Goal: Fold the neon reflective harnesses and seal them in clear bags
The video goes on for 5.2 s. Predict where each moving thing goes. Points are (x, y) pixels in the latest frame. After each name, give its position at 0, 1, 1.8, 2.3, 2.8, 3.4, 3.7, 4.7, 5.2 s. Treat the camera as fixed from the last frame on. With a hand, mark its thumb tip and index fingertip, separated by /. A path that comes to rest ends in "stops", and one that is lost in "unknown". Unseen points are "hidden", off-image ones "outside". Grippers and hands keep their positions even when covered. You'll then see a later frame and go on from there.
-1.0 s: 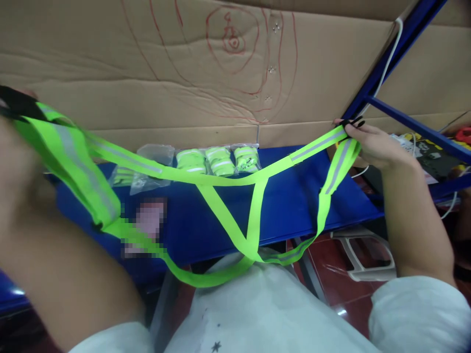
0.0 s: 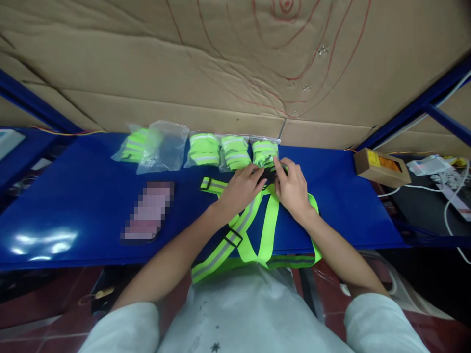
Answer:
neon reflective harness with black buckle: (259, 218) (255, 216) (326, 189) (286, 203) (273, 235) (277, 222) (285, 227) (286, 232) (286, 235)
left hand: (265, 180)/(264, 171) (275, 156)/(269, 134) unknown
right hand: (280, 177)/(273, 157) (280, 166)/(277, 145) unknown

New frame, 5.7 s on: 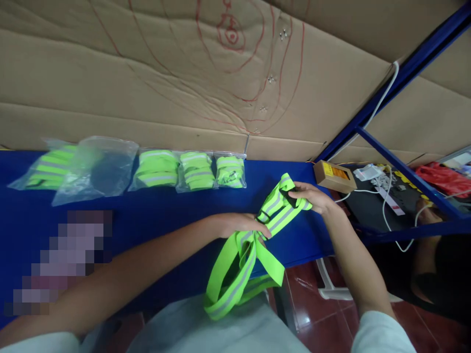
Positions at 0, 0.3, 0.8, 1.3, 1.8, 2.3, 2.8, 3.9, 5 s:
neon reflective harness with black buckle: (256, 243) (262, 227) (256, 210) (248, 213) (251, 217) (250, 214) (246, 213) (243, 215) (234, 215)
left hand: (272, 236)/(269, 233) (283, 241)/(285, 232) (247, 262)/(228, 274) (281, 229)/(287, 204) (277, 240)/(270, 206) (254, 226)/(253, 202) (245, 230)/(246, 206) (238, 230)/(240, 208) (218, 223)/(227, 206)
right hand: (287, 194)/(283, 188) (288, 184)/(288, 180) (294, 186)/(296, 182) (297, 189)/(298, 185) (301, 192)/(300, 188) (303, 191)/(306, 188) (303, 191)/(304, 182) (291, 195)/(299, 190) (273, 203)/(281, 198)

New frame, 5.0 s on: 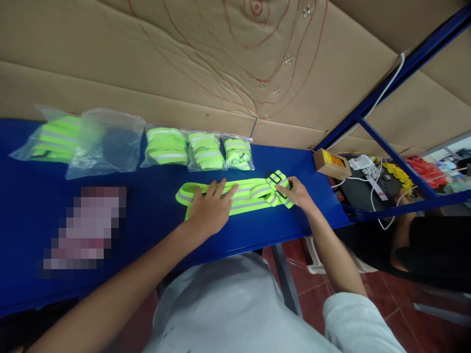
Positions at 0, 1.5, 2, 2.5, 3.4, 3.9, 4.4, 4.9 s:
neon reflective harness with black buckle: (241, 195) (260, 190) (263, 190) (255, 196) (251, 198) (254, 198) (256, 202) (256, 198)
left hand: (229, 200)/(236, 186) (256, 219)/(252, 199) (257, 222)/(256, 206) (257, 235)/(256, 206) (248, 224)/(259, 209) (256, 211)/(256, 210) (262, 202)/(259, 191) (262, 212)/(256, 190)
right hand: (277, 185)/(284, 181) (279, 175)/(281, 175) (273, 179)/(277, 168) (264, 191)/(261, 179) (263, 206)/(256, 193) (253, 220)/(252, 203) (255, 224)/(258, 198) (252, 207)/(258, 186)

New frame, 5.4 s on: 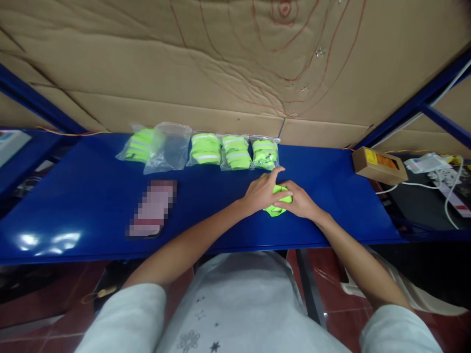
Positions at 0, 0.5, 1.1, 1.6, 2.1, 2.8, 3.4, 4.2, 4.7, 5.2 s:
neon reflective harness with black buckle: (277, 200) (277, 187) (301, 157) (283, 191) (267, 192) (244, 187) (239, 200) (251, 215) stops
clear zip bag: (169, 147) (169, 147) (189, 132) (241, 185) (241, 191) (244, 185) (240, 195) (252, 213) stops
left hand: (290, 193)/(283, 169) (265, 153)/(262, 146) (206, 138)/(190, 102) (265, 201)/(276, 167) (268, 205)/(278, 174) (272, 188)/(264, 162) (252, 178)/(250, 173) (250, 185)/(250, 186) stops
right hand: (273, 204)/(277, 192) (278, 191)/(277, 181) (302, 157)/(299, 154) (281, 196)/(281, 185) (273, 191)/(273, 182) (270, 191)/(269, 171) (270, 193)/(270, 185) (274, 190)/(276, 192) stops

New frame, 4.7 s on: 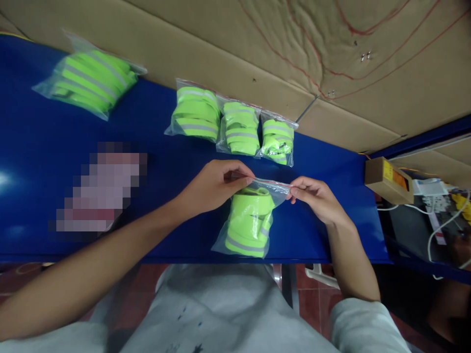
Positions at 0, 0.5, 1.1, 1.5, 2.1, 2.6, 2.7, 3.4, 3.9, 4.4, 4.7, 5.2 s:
neon reflective harness with black buckle: (249, 222) (250, 222) (254, 228) (257, 232) (261, 237) (261, 239) (262, 239) (265, 237) (267, 241) stops
clear zip bag: (250, 218) (251, 219) (254, 223) (256, 228) (260, 233) stops
left hand: (256, 181)/(255, 183) (257, 183)/(256, 184) (261, 187)/(259, 189) (262, 192)/(262, 195) (264, 197)/(263, 196) (265, 198)/(263, 201) (266, 198)/(264, 200) (263, 196)/(261, 201) (267, 201)/(264, 205) (266, 200)/(267, 202) (261, 198)/(265, 203) (262, 199)/(262, 200)
right hand: (288, 192)/(288, 194) (286, 191)/(290, 195) (280, 194)/(283, 198) (276, 198)/(277, 199) (272, 200)/(273, 202) (269, 201)/(271, 202) (270, 200)/(271, 202) (274, 198)/(275, 200) (273, 202)/(273, 203) (271, 203)/(271, 203) (269, 204)/(269, 204) (274, 206)/(272, 202)

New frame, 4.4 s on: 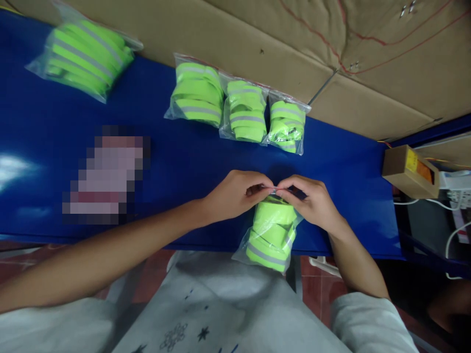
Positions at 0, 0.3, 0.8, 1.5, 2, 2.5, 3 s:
neon reflective harness with black buckle: (272, 233) (267, 234) (268, 232) (268, 235) (264, 230) (262, 213) (265, 168)
clear zip bag: (270, 229) (266, 230) (267, 227) (267, 230) (265, 226) (264, 208) (274, 164)
left hand: (272, 191)/(273, 193) (266, 188)/(270, 193) (268, 189)/(267, 190) (269, 191)/(268, 193) (272, 185)/(270, 187) (267, 168)/(260, 172) (264, 182)/(248, 136)
right hand: (278, 194)/(277, 193) (276, 195)/(275, 194) (280, 196)/(278, 192) (277, 196)/(276, 196) (285, 196)/(283, 192) (300, 185)/(300, 190) (341, 166)/(323, 156)

